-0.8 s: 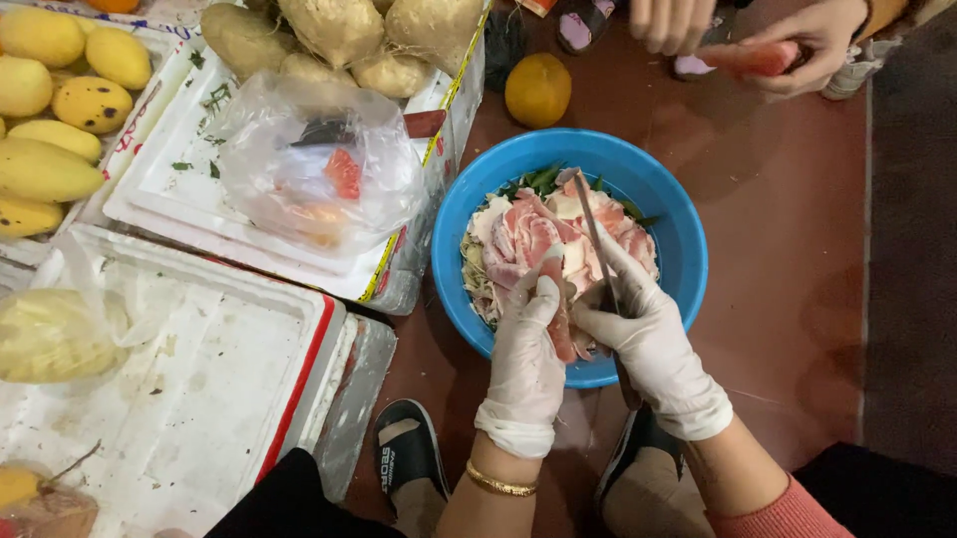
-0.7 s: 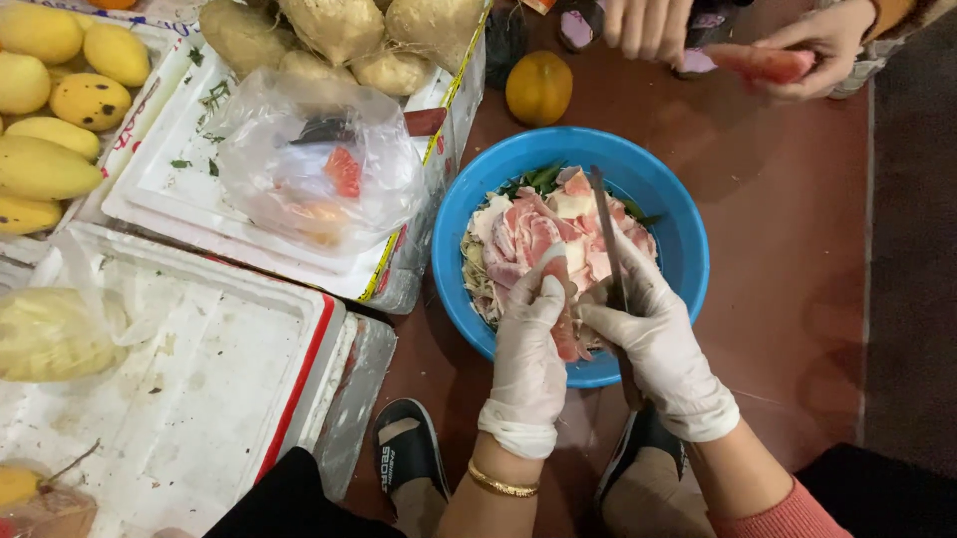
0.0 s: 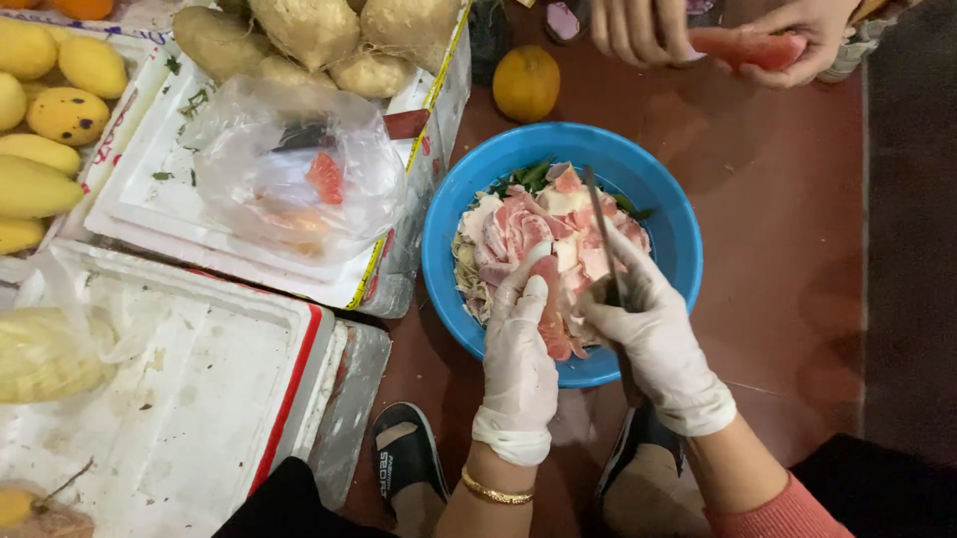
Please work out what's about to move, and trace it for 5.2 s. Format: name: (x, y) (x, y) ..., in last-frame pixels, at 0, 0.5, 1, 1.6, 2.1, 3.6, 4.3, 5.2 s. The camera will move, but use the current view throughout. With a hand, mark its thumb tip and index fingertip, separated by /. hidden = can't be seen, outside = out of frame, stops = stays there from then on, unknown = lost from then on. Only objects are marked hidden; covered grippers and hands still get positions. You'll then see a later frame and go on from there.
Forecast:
kitchen knife: (613, 281) (596, 284) (599, 286) (581, 290) (601, 291) (594, 295) (638, 286) (573, 306)
pink pomelo segment: (552, 306) (553, 307) (553, 305) (554, 301) (553, 310) (550, 308) (531, 310) (529, 311)
left hand: (537, 277)/(532, 249) (539, 277)/(534, 251) (542, 277)/(534, 247) (546, 276)/(534, 245) (542, 279)/(532, 250) (534, 280)/(526, 248) (506, 276)/(505, 251) (460, 292)/(516, 249)
right hand: (570, 308)/(595, 223) (562, 318)/(584, 230) (566, 322)/(581, 235) (559, 318)/(576, 233) (566, 326)/(584, 237) (557, 329)/(580, 241) (598, 327)/(614, 242) (550, 349)/(577, 244)

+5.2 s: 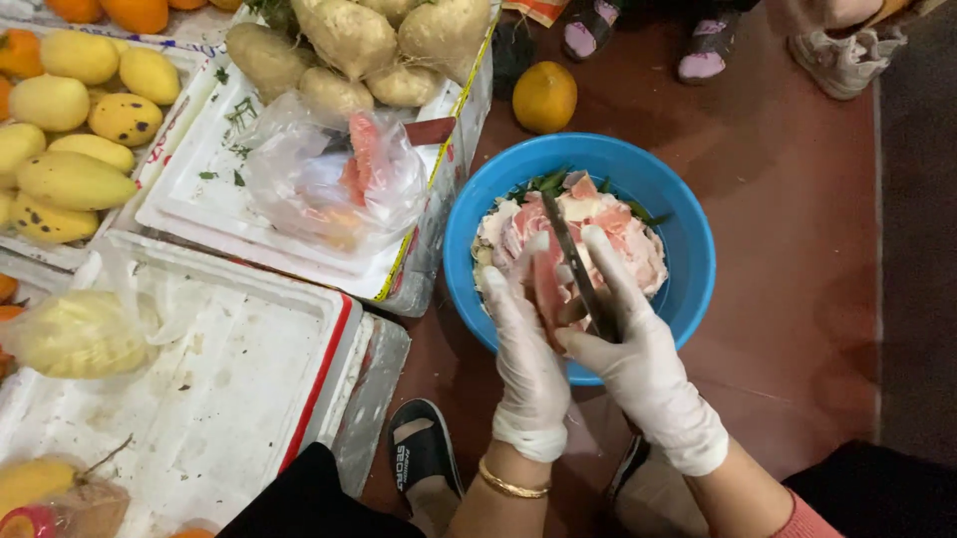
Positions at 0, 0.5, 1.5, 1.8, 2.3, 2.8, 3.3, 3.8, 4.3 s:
kitchen knife: (589, 296) (654, 307) (618, 302) (648, 303) (603, 289) (607, 292) (637, 309) (661, 308) (608, 393)
left hand: (484, 278)/(536, 242) (490, 262)/(517, 223) (493, 275)/(528, 228) (491, 276)/(528, 226) (510, 275)/(543, 228) (508, 273)/(541, 226) (497, 275)/(536, 223) (515, 255)/(522, 219) (501, 258)/(531, 256)
right hand: (567, 337)/(594, 237) (620, 327)/(645, 253) (581, 327)/(606, 230) (605, 324)/(636, 234) (566, 311)/(595, 225) (577, 326)/(598, 235) (598, 332)/(636, 243) (638, 334)/(661, 260) (611, 424)/(599, 327)

